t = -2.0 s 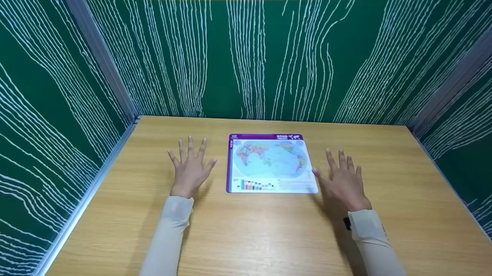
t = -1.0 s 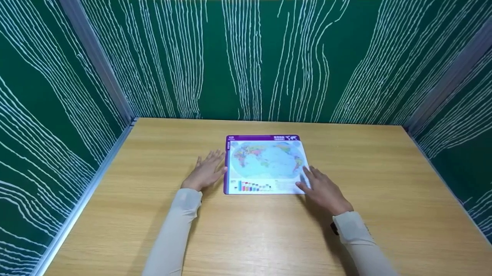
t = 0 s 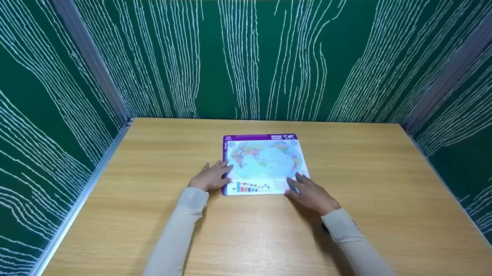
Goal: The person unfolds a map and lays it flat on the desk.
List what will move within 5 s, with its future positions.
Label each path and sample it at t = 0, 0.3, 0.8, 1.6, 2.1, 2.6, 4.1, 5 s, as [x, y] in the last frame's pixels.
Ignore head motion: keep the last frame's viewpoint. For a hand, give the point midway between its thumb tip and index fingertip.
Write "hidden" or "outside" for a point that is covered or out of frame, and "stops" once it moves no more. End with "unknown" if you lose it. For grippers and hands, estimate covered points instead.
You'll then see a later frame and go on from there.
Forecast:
right hand: [297, 184] [297, 184] [298, 182] [300, 179] [301, 177] [302, 175] [299, 178] [290, 196]

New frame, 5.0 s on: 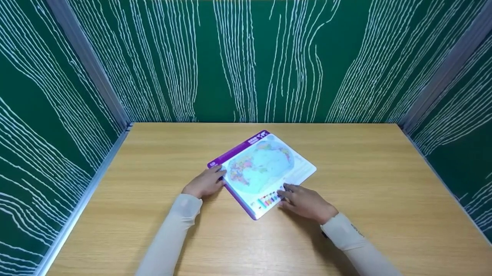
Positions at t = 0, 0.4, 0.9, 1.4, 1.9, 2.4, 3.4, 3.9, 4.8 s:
right hand: [289, 197] [290, 196] [291, 194] [294, 189] [296, 183] [297, 180] [297, 180] [293, 190] [294, 186]

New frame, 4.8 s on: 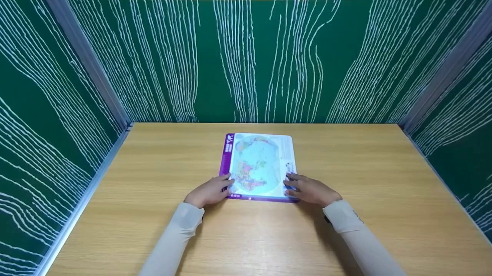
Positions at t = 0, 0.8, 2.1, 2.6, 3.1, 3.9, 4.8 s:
right hand: [294, 186] [293, 183] [282, 182] [267, 186] [262, 188] stops

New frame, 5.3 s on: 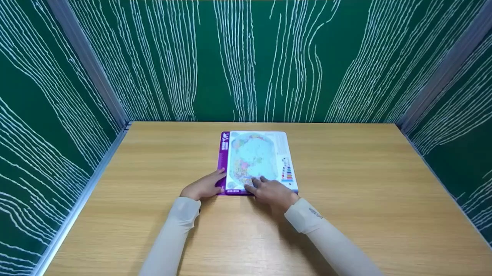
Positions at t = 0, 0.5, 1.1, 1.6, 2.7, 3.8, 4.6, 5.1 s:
folding world map with purple border: [256, 163] [256, 162] [256, 162] [256, 162] [259, 160] [262, 159] [266, 157] [270, 155]
left hand: [236, 178] [235, 178] [236, 178] [236, 178] [233, 178] [224, 180] [216, 180] unknown
right hand: [264, 191] [265, 192] [265, 189] [268, 194] [269, 180] [286, 173] [308, 170] [321, 171]

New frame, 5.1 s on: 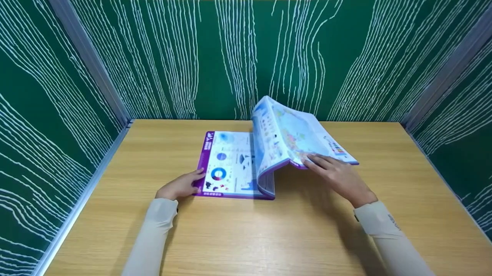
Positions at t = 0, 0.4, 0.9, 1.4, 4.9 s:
folding world map with purple border: [271, 154] [273, 152] [277, 150] [281, 151] hidden
right hand: [323, 171] [331, 171] [347, 169] [356, 174] unknown

